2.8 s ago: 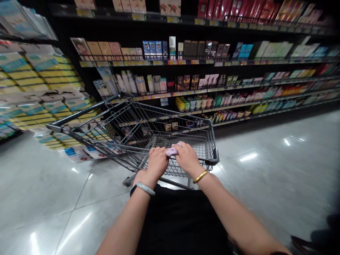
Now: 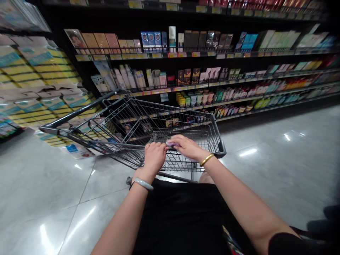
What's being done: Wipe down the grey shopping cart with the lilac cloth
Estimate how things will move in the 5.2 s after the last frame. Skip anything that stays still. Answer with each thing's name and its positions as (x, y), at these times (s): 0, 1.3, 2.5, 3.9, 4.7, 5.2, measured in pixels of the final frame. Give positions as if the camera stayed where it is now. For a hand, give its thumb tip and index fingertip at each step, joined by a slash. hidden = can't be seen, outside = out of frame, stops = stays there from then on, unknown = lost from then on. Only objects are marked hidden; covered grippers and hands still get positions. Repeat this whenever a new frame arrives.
lilac cloth: (172, 143) (174, 147) (189, 139) (179, 139) (164, 140) (169, 141)
left hand: (168, 147)/(165, 150) (168, 148)/(166, 151) (175, 145)/(172, 149) (170, 145)/(167, 148) (159, 143)/(155, 147) (160, 142)/(157, 147)
right hand: (174, 147)/(169, 140) (172, 162)/(172, 145) (183, 145)/(186, 139) (175, 145)/(176, 139) (161, 148)/(163, 141) (165, 148)/(166, 142)

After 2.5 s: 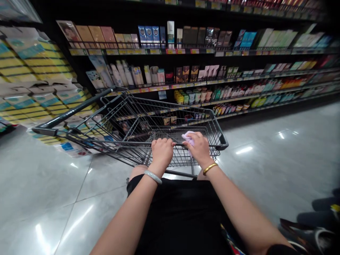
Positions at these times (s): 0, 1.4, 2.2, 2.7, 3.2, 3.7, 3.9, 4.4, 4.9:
grey wire shopping cart: (147, 130) (152, 131) (152, 130) (154, 130) (155, 128) (155, 129) (157, 129) (156, 128) (155, 125)
lilac cloth: (188, 137) (178, 137) (164, 138) (168, 139) (178, 141) (180, 150) (185, 157) (185, 153) (187, 149)
left hand: (175, 143)/(171, 147) (169, 143)/(166, 146) (158, 141)/(155, 145) (160, 140)/(157, 144) (159, 139)/(156, 145) (161, 138)/(157, 144) (162, 138)/(158, 144) (162, 138)/(158, 143) (177, 138)/(174, 141)
right hand: (182, 143)/(185, 137) (175, 142)/(176, 137) (161, 146)/(162, 139) (165, 146)/(165, 139) (177, 153)/(170, 155) (180, 159)/(174, 158) (182, 161)/(178, 160) (184, 158)/(179, 157) (186, 155)/(182, 154)

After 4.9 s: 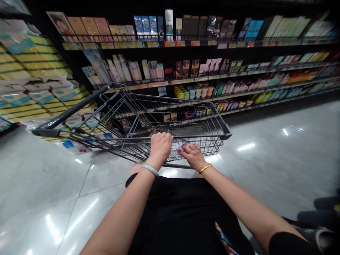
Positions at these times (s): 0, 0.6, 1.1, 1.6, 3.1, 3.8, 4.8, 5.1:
grey wire shopping cart: (149, 123) (150, 122) (151, 124) (150, 124) (157, 124) (159, 126) (162, 125) (163, 124)
lilac cloth: (184, 147) (181, 147) (178, 147) (171, 135) (165, 142) (160, 138) (169, 144) (168, 146)
left hand: (173, 137)/(170, 140) (174, 136)/(171, 139) (172, 137)/(172, 137) (150, 134)/(147, 138) (151, 135)/(147, 141) (154, 136)/(150, 141) (163, 136)/(159, 140) (165, 135)/(161, 139)
right hand: (182, 154)/(178, 153) (179, 154)/(175, 153) (175, 151)/(173, 152) (167, 144)/(162, 143) (162, 148)/(160, 147) (161, 146)/(158, 144) (167, 149)/(165, 149) (165, 148)/(163, 145)

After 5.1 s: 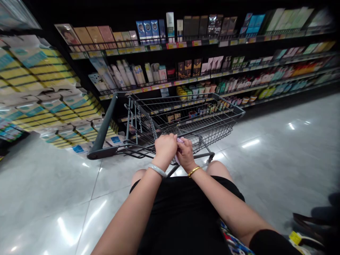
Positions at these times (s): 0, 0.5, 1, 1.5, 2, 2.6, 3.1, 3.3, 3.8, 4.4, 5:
grey wire shopping cart: (173, 125) (179, 125) (180, 126) (179, 125) (178, 124) (173, 125) stops
lilac cloth: (180, 146) (181, 153) (182, 159) (182, 159) (185, 158) (183, 157) (179, 145) (179, 133) (177, 139) (162, 145) (159, 145)
left hand: (176, 136)/(172, 140) (179, 141)/(177, 143) (175, 143)/(171, 146) (175, 142)/(171, 146) (175, 142)/(171, 147) (165, 139)/(160, 145) (163, 140)/(158, 145) (163, 140)/(158, 145) (163, 140)/(159, 145) (150, 135)/(144, 143) (138, 138)/(132, 145)
right hand: (177, 148)/(174, 146) (181, 154)/(179, 153) (180, 156)/(179, 156) (181, 154)/(181, 154) (184, 151)/(184, 152) (182, 149)/(182, 150) (178, 147)/(177, 146) (177, 137)/(176, 134) (170, 131)/(170, 133) (154, 138)/(154, 141) (149, 140)/(151, 143)

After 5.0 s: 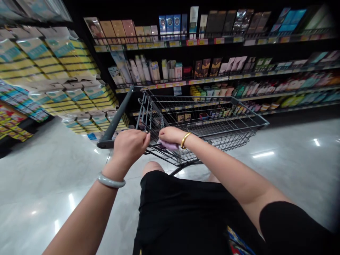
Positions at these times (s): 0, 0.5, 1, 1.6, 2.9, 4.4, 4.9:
lilac cloth: (168, 145) (161, 146) (147, 135) (152, 147) (164, 154) (169, 156) (170, 155)
left hand: (149, 134)/(142, 141) (135, 129)/(129, 137) (134, 132)/(131, 139) (138, 136)/(134, 142) (143, 136)/(142, 139) (158, 155)/(156, 159) (162, 154)/(161, 158)
right hand: (159, 138)/(161, 141) (150, 134)/(153, 139) (143, 125)/(143, 127) (144, 130)/(145, 132) (164, 162)/(158, 162) (170, 164)/(164, 161) (174, 164)/(168, 162)

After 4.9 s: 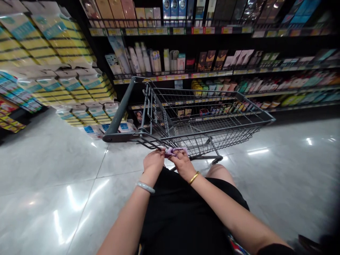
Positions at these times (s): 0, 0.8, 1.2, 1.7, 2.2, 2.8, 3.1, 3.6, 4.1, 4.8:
grey wire shopping cart: (190, 120) (191, 122) (190, 121) (192, 121) (195, 125) (204, 126) (216, 123) (239, 122) (235, 110) (235, 105)
lilac cloth: (171, 151) (181, 158) (176, 155) (157, 138) (158, 136) (158, 131) (194, 142) (224, 147) (222, 143) (203, 120)
left hand: (163, 149)/(162, 154) (165, 151)/(165, 156) (164, 152)/(163, 157) (151, 151)/(153, 156) (120, 138)/(123, 133) (144, 138)/(149, 139) (174, 144)/(178, 142) (216, 163)/(224, 161) (220, 154)/(219, 159) (205, 149)/(207, 156)
right hand: (175, 160)/(169, 158) (181, 163)/(178, 161) (179, 159)/(175, 155) (158, 152)/(151, 151) (161, 144)/(153, 138) (161, 149)/(154, 141) (194, 154)/(191, 145) (232, 153)/(224, 151) (230, 144)/(221, 147) (208, 126)/(200, 126)

